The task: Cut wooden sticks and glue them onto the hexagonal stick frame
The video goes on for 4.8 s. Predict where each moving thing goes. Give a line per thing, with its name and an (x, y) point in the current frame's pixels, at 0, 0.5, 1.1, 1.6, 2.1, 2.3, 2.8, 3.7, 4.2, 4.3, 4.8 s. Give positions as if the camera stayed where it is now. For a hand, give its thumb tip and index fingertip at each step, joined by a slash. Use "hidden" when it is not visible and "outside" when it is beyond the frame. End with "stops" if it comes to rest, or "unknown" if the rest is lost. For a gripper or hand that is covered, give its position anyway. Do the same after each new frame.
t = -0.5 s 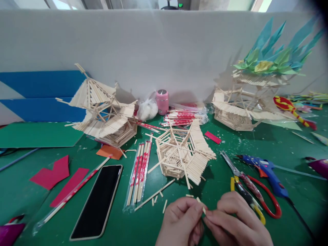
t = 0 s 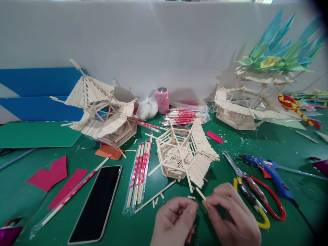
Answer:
short wooden stick piece: (201, 194) (196, 188) (195, 186) stops
left hand: (196, 202)/(198, 211) (190, 188)/(191, 193) (192, 185)/(194, 192) (191, 184)/(193, 192) (189, 201)/(194, 186) (191, 200)/(198, 184) (191, 200)/(197, 186) (192, 203)/(197, 186) (191, 201)/(196, 185) stops
right hand: (209, 202)/(209, 208) (204, 195)/(203, 199) (201, 193)/(200, 196) (203, 191)/(207, 194) stops

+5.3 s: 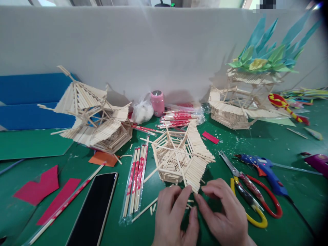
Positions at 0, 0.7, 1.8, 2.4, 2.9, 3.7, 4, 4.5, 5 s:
short wooden stick piece: hidden hidden hidden hidden hidden (164, 216) (173, 220) (191, 230) (198, 209)
left hand: (188, 207)/(191, 188) (188, 208)/(192, 189) (186, 206)/(187, 186) (187, 204)/(192, 188) (183, 203)/(192, 188) (156, 223)/(159, 221) (164, 214)/(168, 220) (192, 219)/(189, 232) (199, 214)/(198, 224)
right hand: (200, 194)/(203, 195) (200, 194)/(202, 195) (202, 196)/(202, 197) (202, 196)/(197, 199) (203, 196)/(198, 198) (209, 213)/(211, 216) (203, 222)/(206, 227) outside/(197, 242) (209, 220)/(207, 223)

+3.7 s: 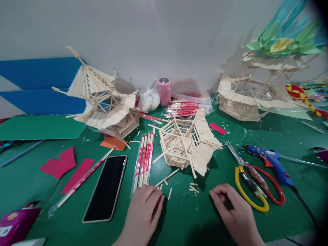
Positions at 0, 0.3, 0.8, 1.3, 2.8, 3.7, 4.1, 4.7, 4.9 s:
short wooden stick piece: (170, 193) (178, 197) (195, 205) (204, 188) (201, 176) (190, 207) (181, 193) hidden hidden
left hand: (162, 198)/(165, 197) (170, 192)/(173, 198) (196, 196)/(194, 206) (205, 192)/(202, 200) (202, 177)/(204, 182) (189, 200)/(189, 209) (181, 193)/(182, 198) (183, 194)/(185, 196) (186, 197)/(188, 201)
right hand: (212, 193)/(214, 196) (206, 201)/(208, 205) (200, 218)/(200, 214) (213, 198)/(211, 199) (208, 183)/(205, 183) (207, 205)/(202, 202) (200, 183)/(198, 184) (199, 184)/(197, 187) (201, 185)/(199, 189)

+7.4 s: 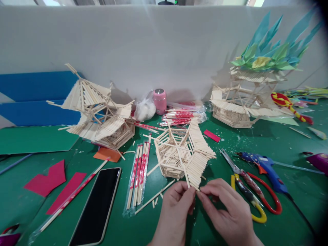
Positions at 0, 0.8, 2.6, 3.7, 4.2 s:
short wooden stick piece: (195, 188) (196, 188) (211, 207) (209, 212) hidden
left hand: (196, 187)/(195, 194) (194, 187)/(194, 198) (204, 217)/(214, 220) (211, 210)/(212, 224) outside
right hand: (202, 193)/(201, 195) (202, 193)/(201, 195) (219, 211)/(221, 220) (247, 192)/(246, 182) (253, 197)/(253, 184)

